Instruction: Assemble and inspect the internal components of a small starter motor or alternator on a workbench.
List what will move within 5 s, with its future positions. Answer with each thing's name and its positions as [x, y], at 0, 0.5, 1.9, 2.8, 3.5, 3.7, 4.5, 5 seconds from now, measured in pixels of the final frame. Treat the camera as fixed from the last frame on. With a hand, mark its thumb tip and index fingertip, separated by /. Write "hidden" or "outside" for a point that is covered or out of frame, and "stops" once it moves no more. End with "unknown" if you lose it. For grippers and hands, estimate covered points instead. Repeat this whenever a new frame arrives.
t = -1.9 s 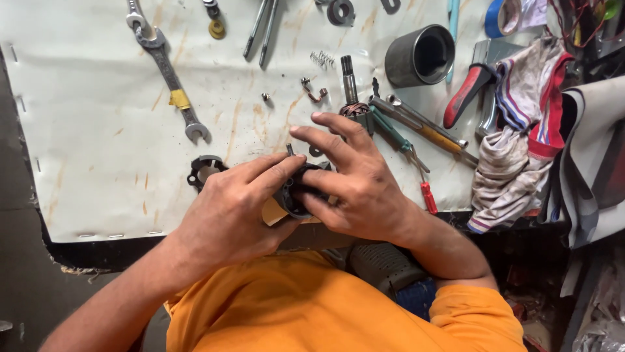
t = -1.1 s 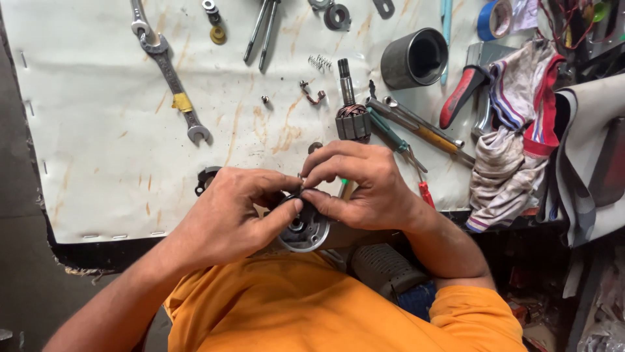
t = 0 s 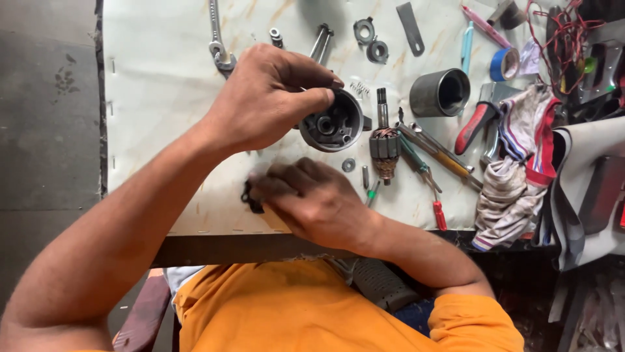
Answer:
round metal motor end cap: [331, 120] [325, 130] [323, 134] [319, 139] [327, 137] [324, 142] [321, 147] [325, 143]
black plastic brush holder ring: [256, 195] [286, 208] [329, 125] [325, 132] [333, 134] [330, 137] [331, 142] [335, 138]
left hand: [323, 94]/[331, 79] [320, 106]/[326, 96] [316, 108]/[327, 104] [317, 116]/[325, 113] [324, 121]/[334, 110] [326, 121]/[329, 117] [320, 126]/[327, 117] [318, 151]/[334, 117]
right hand: [275, 202]/[256, 175] [269, 221]/[280, 182] [336, 137]/[350, 120] [346, 160]/[330, 144] [347, 150]/[337, 125] [352, 149]/[338, 127] [343, 152]/[337, 136] [344, 141]/[347, 118]

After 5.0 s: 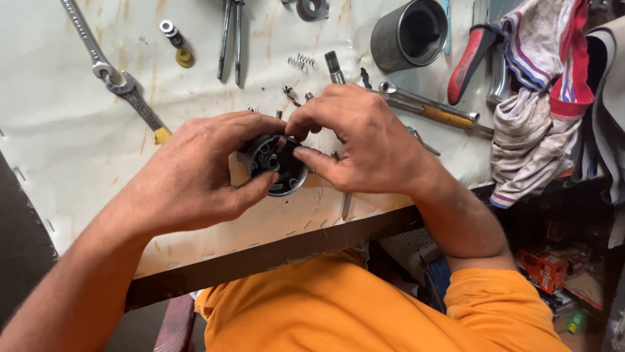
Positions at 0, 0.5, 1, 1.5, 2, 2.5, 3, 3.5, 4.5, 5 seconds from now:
round metal motor end cap: [276, 165] [274, 164] [275, 168] [279, 172] [275, 182] [274, 181] [273, 182] [281, 178] stops
black plastic brush holder ring: [278, 167] [276, 166] [278, 170] [279, 174] [276, 184] [275, 183] [273, 185] [281, 180] stops
copper-wound motor armature: [339, 82] [348, 80] [349, 130] stops
left hand: [270, 178]/[281, 129] [276, 193]/[280, 126] [270, 187]/[282, 128] [255, 190]/[287, 133] [254, 211]/[284, 147] [256, 213]/[282, 141] [262, 217]/[285, 154] [265, 215]/[287, 139] [278, 218]/[286, 142] [266, 212]/[290, 146]
right hand: [299, 156]/[293, 131] [295, 159]/[298, 140] [301, 164]/[288, 149] [310, 162]/[303, 148] [283, 196]/[278, 186] [286, 195]/[280, 181] [284, 189]/[271, 185] [331, 144]/[330, 121] [308, 180]/[302, 167] [277, 207]/[287, 197]

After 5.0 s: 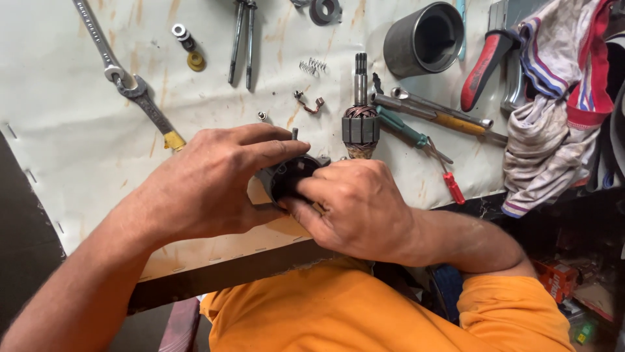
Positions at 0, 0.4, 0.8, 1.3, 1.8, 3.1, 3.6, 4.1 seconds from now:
black plastic brush holder ring: [292, 182] [297, 184] [301, 177] [303, 173] [304, 179] [295, 226] stops
left hand: [276, 212]/[300, 146] [285, 217]/[298, 144] [283, 204]/[295, 135] [289, 210]/[298, 136] [285, 209]/[302, 142] [293, 219]/[290, 144] stops
right hand: [287, 207]/[297, 196] [299, 205]/[306, 188] [300, 196]/[310, 182] [299, 199]/[301, 181] [304, 198]/[309, 189] [306, 183]/[307, 170] [306, 178]/[305, 161] [308, 179]/[308, 160]

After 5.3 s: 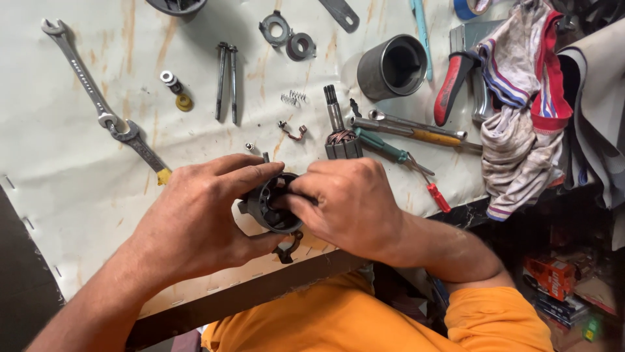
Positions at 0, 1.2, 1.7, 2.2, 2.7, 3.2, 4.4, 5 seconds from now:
black plastic brush holder ring: [286, 244] [286, 244] [286, 244] [286, 244] [286, 244] [286, 244] [285, 269] [273, 203]
left hand: [281, 241]/[279, 167] [269, 237]/[276, 165] [268, 239]/[276, 165] [266, 235]/[278, 162] [270, 237]/[276, 162] [268, 239]/[274, 164] [262, 233]/[274, 157] [263, 236]/[274, 160]
right hand: [288, 201]/[293, 189] [309, 220]/[293, 198] [306, 225]/[296, 198] [301, 220]/[291, 188] [301, 229]/[297, 200] [327, 226]/[316, 201] [312, 267]/[299, 254] [295, 215]/[281, 184]

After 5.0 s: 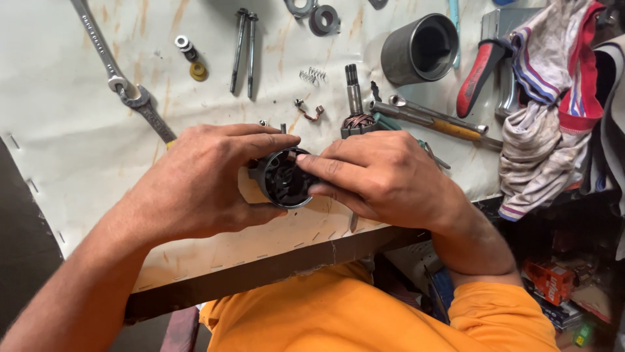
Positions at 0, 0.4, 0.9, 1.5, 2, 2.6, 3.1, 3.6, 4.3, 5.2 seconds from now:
right hand: [312, 194]/[300, 160] [312, 183]/[304, 153] [303, 172]/[299, 156] [292, 185]/[301, 170] [300, 193]/[303, 174] [302, 178]/[303, 166] [298, 175]/[309, 155] [291, 171]/[304, 142] [310, 171]/[310, 141] [293, 196]/[307, 139]

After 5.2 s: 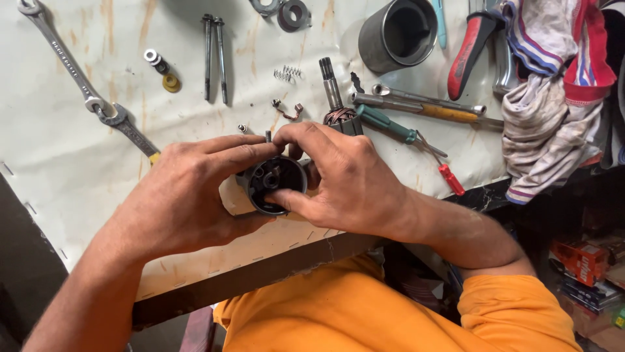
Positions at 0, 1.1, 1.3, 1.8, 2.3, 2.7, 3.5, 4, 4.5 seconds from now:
round metal motor end cap: [274, 185] [266, 186] [268, 187] [238, 193] [204, 74] [227, 97] [264, 136] [275, 145] [270, 164]
black plastic brush holder ring: [275, 186] [266, 187] [268, 188] [241, 195] [208, 77] [227, 97] [261, 136] [272, 145] [268, 163]
left hand: [257, 217]/[274, 147] [261, 227]/[267, 146] [262, 223]/[267, 150] [259, 228]/[225, 148] [241, 120]/[151, 11] [251, 139]/[181, 22] [266, 181]/[253, 88] [274, 189]/[273, 104] [268, 196]/[264, 124]
right hand: [274, 199]/[279, 139] [354, 96]/[364, 87] [380, 67]/[393, 54] [316, 109]/[325, 82] [287, 163]/[276, 151] [273, 158]/[260, 147] [343, 128]/[328, 114] [337, 143]/[327, 135] [347, 111]/[348, 102]

